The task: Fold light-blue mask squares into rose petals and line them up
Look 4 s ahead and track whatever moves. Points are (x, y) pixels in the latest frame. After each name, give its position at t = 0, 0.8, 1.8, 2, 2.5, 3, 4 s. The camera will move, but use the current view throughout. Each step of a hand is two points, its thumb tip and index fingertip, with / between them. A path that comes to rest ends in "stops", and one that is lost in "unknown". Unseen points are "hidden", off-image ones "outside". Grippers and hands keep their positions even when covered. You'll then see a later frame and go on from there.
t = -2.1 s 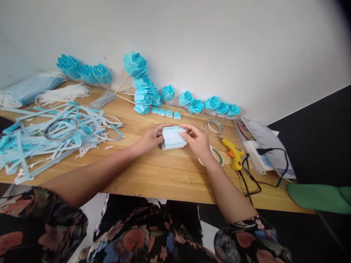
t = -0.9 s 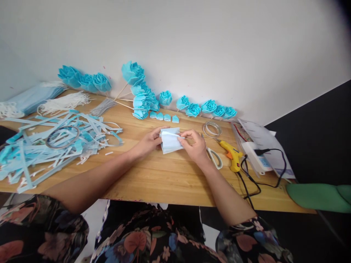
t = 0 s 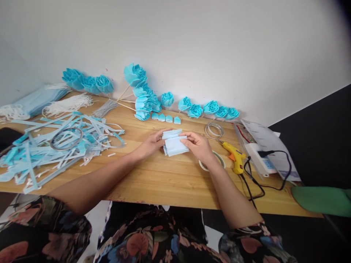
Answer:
stack of light-blue mask squares: (175, 142) (172, 142) (173, 143) (186, 151) (177, 143) (173, 143) (172, 141)
left hand: (171, 140)/(173, 129) (169, 142)/(169, 125) (168, 133)/(172, 137) (165, 131)/(170, 135) (171, 137)/(176, 138) (173, 141)/(169, 137) (170, 145)/(171, 136)
right hand: (181, 140)/(178, 136) (182, 140)/(181, 133) (179, 144)/(180, 142) (188, 142)/(188, 139) (182, 138)/(181, 135) (174, 144)/(176, 127) (174, 146)/(170, 128)

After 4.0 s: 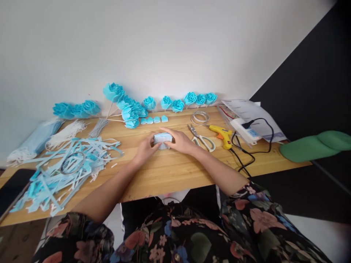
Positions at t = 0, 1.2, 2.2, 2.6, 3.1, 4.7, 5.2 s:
stack of light-blue mask squares: (163, 139) (162, 138) (161, 145) (160, 147) (161, 148) (162, 144) (159, 139)
right hand: (165, 143)/(158, 128) (166, 137)/(162, 132) (162, 147)/(170, 150) (161, 150)/(170, 151) (162, 146)/(169, 149) (166, 141)/(160, 142) (161, 145)/(159, 138)

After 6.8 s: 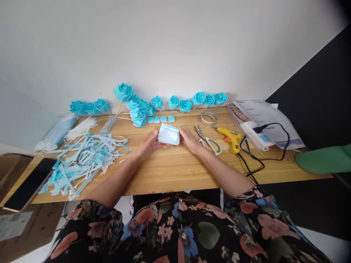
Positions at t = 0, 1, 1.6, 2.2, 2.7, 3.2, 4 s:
stack of light-blue mask squares: (169, 134) (170, 138) (170, 141) (166, 145) (169, 153) stops
blue rose on a stick: (185, 106) (185, 106) (185, 106) (185, 106) (185, 106) (185, 106) (188, 93)
left hand: (158, 131)/(166, 130) (167, 142)/(165, 131) (168, 145)/(170, 135) (166, 140)/(166, 140) (169, 150)/(174, 141) (168, 146)/(171, 137) (167, 146)/(171, 139)
right hand: (178, 127)/(171, 136) (172, 136)/(171, 134) (168, 144)/(163, 131) (169, 147)/(164, 130) (180, 130)/(176, 124) (185, 115)/(189, 112) (189, 99)/(193, 101)

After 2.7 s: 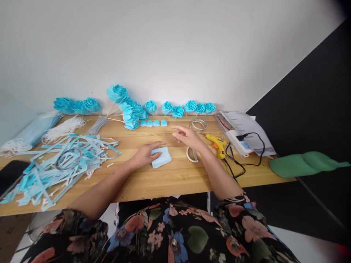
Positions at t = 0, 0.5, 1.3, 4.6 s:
blue rose on a stick: (178, 112) (178, 112) (181, 100) (178, 102)
right hand: (173, 135)/(169, 128) (177, 121)/(182, 117) (182, 105)/(186, 107) (172, 146)/(171, 151)

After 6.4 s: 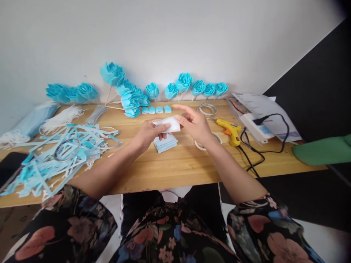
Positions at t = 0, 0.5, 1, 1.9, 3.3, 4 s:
left hand: (171, 125)/(169, 130) (166, 123)/(165, 127) (163, 120)/(165, 132) (167, 130)/(167, 118) (164, 122)/(162, 131) (167, 126)/(163, 135)
right hand: (176, 118)/(172, 108) (173, 129)/(169, 124) (172, 128)/(171, 129) (173, 127)/(172, 117) (170, 136)/(168, 113) (171, 133)/(164, 134)

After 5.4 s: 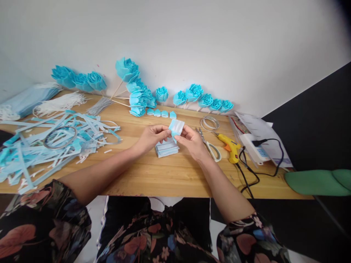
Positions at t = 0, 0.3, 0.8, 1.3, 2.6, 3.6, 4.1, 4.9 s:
single light-blue mask square: (176, 127) (177, 129) (176, 140) (174, 139) (180, 130) (173, 127) (173, 128) (176, 130)
left hand: (173, 132)/(170, 137) (174, 133)/(171, 139) (175, 138)/(172, 145) (175, 133)/(171, 142) (172, 136)/(171, 138) (174, 132)/(170, 142) (173, 133)/(170, 143) (172, 135)/(169, 145)
right hand: (174, 136)/(173, 128) (174, 135)/(174, 132) (177, 135)/(176, 133) (178, 136)/(175, 135) (180, 131)/(181, 137) (177, 134)/(177, 135) stops

